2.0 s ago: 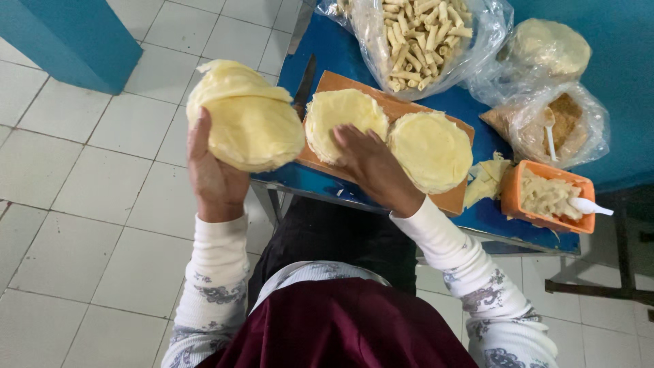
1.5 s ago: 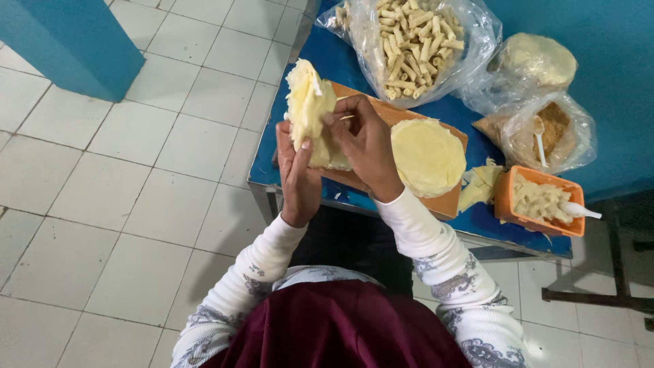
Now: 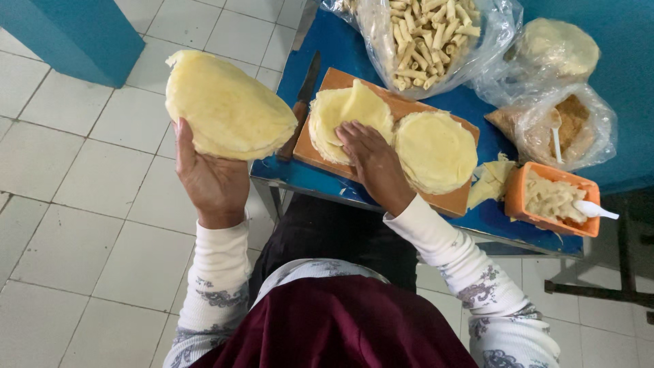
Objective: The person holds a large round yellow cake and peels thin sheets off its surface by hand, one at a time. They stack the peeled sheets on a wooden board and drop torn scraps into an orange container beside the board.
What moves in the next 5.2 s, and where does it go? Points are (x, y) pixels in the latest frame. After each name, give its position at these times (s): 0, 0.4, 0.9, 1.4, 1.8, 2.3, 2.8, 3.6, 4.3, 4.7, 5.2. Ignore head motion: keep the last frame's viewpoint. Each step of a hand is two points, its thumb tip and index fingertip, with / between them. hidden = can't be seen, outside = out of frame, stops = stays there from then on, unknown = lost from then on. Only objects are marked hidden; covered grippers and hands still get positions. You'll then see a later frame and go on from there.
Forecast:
bundle of round yellow pastry sheets: (227, 107) (238, 106) (237, 111) (244, 109) (274, 98) (326, 101) (344, 119) (358, 121) (359, 128) (361, 130) (356, 133)
thin round pastry sheet: (353, 119) (351, 119) (346, 127) (333, 108) stops
left hand: (177, 124)/(191, 92) (188, 119)/(200, 89) (189, 124)/(197, 92) (198, 120)/(207, 88) (217, 110)/(244, 78) (310, 120)/(316, 94) (339, 124)/(336, 109) (370, 137)/(359, 133) (360, 139)/(364, 137) (363, 138)/(364, 143) (354, 131)/(354, 135)
right hand: (347, 156)/(338, 130) (352, 134)/(342, 117) (328, 108)/(325, 104) (354, 173)/(349, 145) (322, 131)/(322, 101) (334, 125)/(342, 115) (388, 116)/(383, 113) (376, 125)/(372, 129) (369, 134)/(371, 138) (376, 130)/(373, 135) (393, 126)/(388, 131)

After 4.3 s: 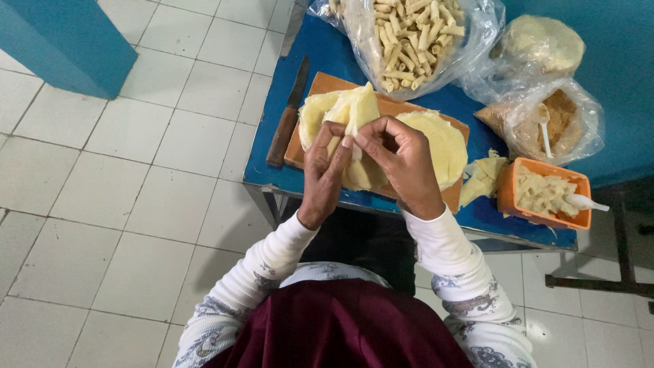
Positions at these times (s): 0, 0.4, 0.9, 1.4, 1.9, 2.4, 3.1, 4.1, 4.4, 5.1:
bundle of round yellow pastry sheets: (349, 131) (352, 132) (347, 136) (348, 137) (349, 130) (349, 140) (336, 138) (298, 113) (313, 119) (322, 138)
thin round pastry sheet: (365, 117) (366, 119) (364, 128) (364, 131) (371, 134) (376, 139) (381, 127) (501, 135) (474, 102) (430, 150)
left hand: (351, 141)/(355, 140) (354, 140)/(355, 145) (344, 134)/(345, 138) (350, 140)/(341, 148) (356, 150)/(346, 156) (351, 150)/(347, 127) (330, 130)/(323, 132) (260, 106)/(259, 106) (279, 109)/(280, 108) (313, 138)/(318, 107)
right hand: (359, 137)/(362, 141) (367, 132)/(364, 137) (383, 127)/(378, 132) (389, 142)/(383, 145) (359, 142)/(383, 125) (385, 132)/(385, 122) (413, 129)/(400, 113) (538, 134)/(536, 109) (468, 112)/(470, 99) (381, 122)/(362, 114)

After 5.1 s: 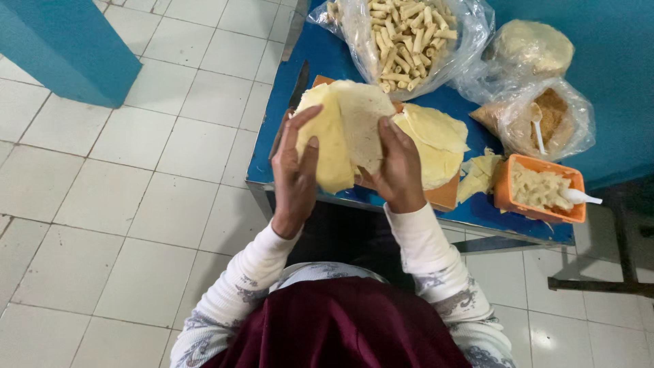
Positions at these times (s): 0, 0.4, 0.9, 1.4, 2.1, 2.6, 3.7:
bundle of round yellow pastry sheets: (322, 138) (256, 134) (213, 136) (281, 120) (340, 122) (333, 129) (317, 140)
thin round pastry sheet: (365, 123) (399, 95) (343, 126) (339, 126) (339, 126) hidden hidden
thin round pastry sheet: hidden hidden hidden hidden (354, 142) (369, 134) (360, 142)
left hand: (314, 138)/(318, 108) (228, 137)/(206, 96) (189, 139)/(157, 106) (240, 128)/(228, 96) (341, 135)/(321, 90) (329, 139)/(308, 90) (306, 145)/(281, 88)
right hand: (379, 124)/(361, 117) (438, 71)/(427, 69) (332, 158)/(320, 130) (341, 131)/(338, 101) (360, 135)/(354, 136) (392, 126)/(381, 120) (366, 123)/(352, 112)

